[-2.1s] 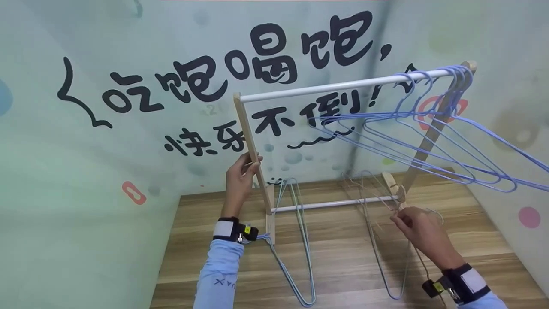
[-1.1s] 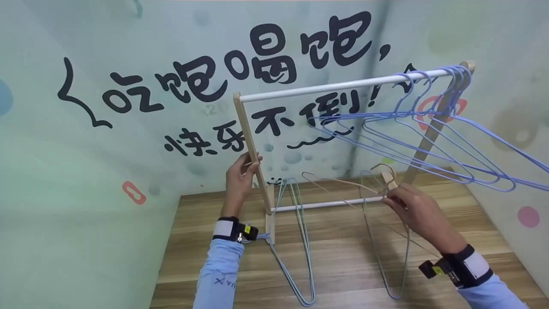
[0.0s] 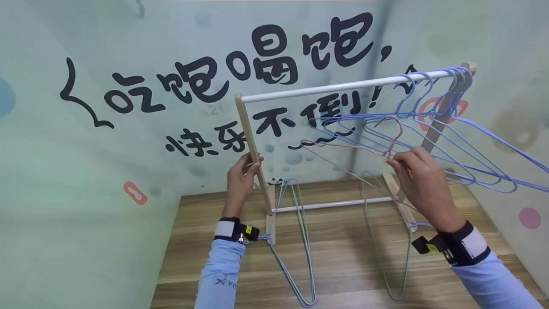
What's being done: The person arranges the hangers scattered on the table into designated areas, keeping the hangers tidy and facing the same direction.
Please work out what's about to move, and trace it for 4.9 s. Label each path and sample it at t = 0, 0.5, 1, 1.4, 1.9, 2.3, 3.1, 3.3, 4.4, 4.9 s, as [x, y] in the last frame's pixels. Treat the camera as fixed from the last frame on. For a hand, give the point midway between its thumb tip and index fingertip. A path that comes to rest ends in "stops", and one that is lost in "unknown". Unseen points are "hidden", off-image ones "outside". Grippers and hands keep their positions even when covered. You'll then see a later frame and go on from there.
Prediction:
pink wire hanger: [378, 173] [381, 156] [384, 142] [383, 134] [383, 135] [379, 141] stops
right hand: [389, 156] [394, 142] [396, 124] [394, 113] [392, 112] [386, 121] [394, 124] [392, 132] [391, 190] [405, 210]

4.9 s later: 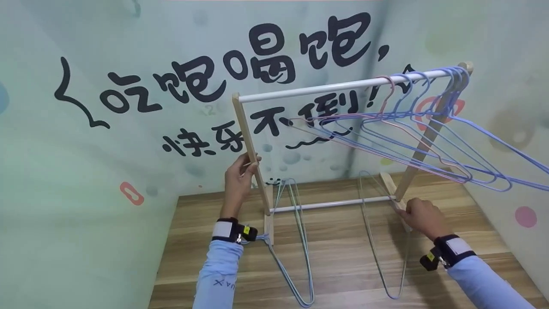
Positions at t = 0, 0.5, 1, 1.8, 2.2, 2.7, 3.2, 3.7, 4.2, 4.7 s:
right hand: [402, 209] [407, 222] [408, 227] [410, 230] [411, 232] [412, 230] [405, 222] [395, 218] [388, 220] [386, 220]

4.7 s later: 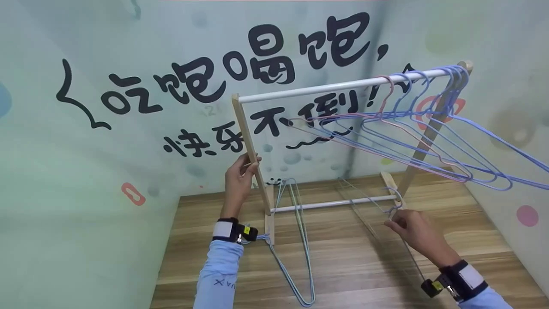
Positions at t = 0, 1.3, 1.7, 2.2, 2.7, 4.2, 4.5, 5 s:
blue wire hanger: [386, 233] [377, 221] [375, 216] [372, 208] [370, 202] [371, 191] [371, 189] [370, 184]
right hand: [386, 220] [381, 207] [379, 202] [378, 194] [378, 187] [380, 179] [379, 176] [380, 172]

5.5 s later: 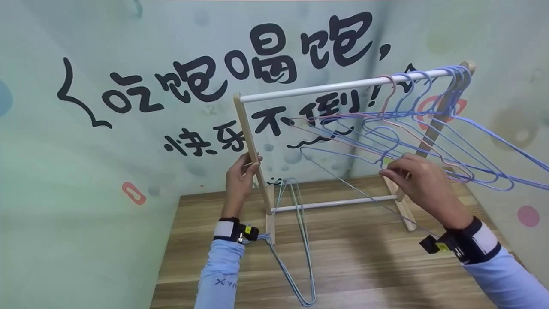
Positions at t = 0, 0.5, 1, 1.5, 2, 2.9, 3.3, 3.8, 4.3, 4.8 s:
blue wire hanger: [372, 179] [373, 176] [374, 174] [373, 171] [373, 168] [374, 161] [373, 156] [376, 148] [377, 139] [376, 135]
right hand: [383, 168] [385, 164] [385, 161] [386, 158] [386, 155] [386, 145] [386, 140] [388, 129] [389, 119] [385, 114]

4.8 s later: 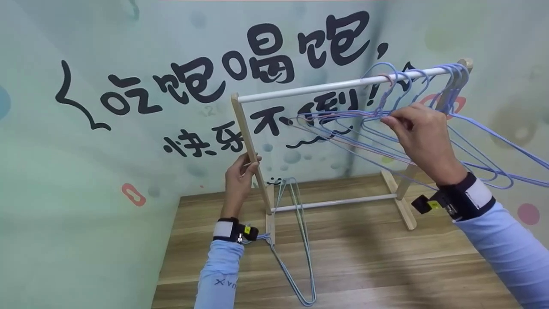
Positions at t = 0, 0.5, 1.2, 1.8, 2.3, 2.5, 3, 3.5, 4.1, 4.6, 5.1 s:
blue wire hanger: [374, 134] [366, 139] [365, 145] [360, 140] stops
right hand: [383, 113] [373, 115] [377, 121] [374, 131] [346, 161] [337, 172] [304, 209] [288, 230] [274, 245] stops

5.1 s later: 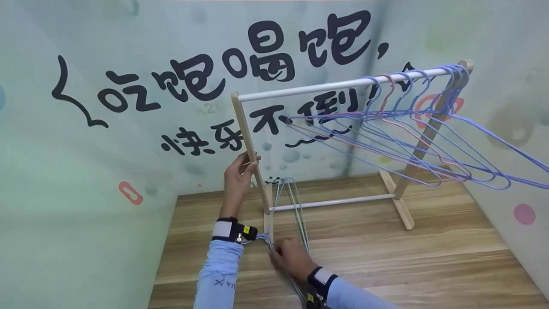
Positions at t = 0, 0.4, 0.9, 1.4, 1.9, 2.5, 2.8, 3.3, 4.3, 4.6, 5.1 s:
blue wire hanger: [287, 237] [288, 237] [291, 235] [296, 231] [305, 226] [310, 216] [313, 202] [315, 187] [312, 170] [314, 163] [320, 155]
right hand: [272, 247] [273, 246] [280, 242] [291, 233] [302, 222] [310, 208] [313, 196] [318, 181] [322, 162] [326, 156] [332, 147]

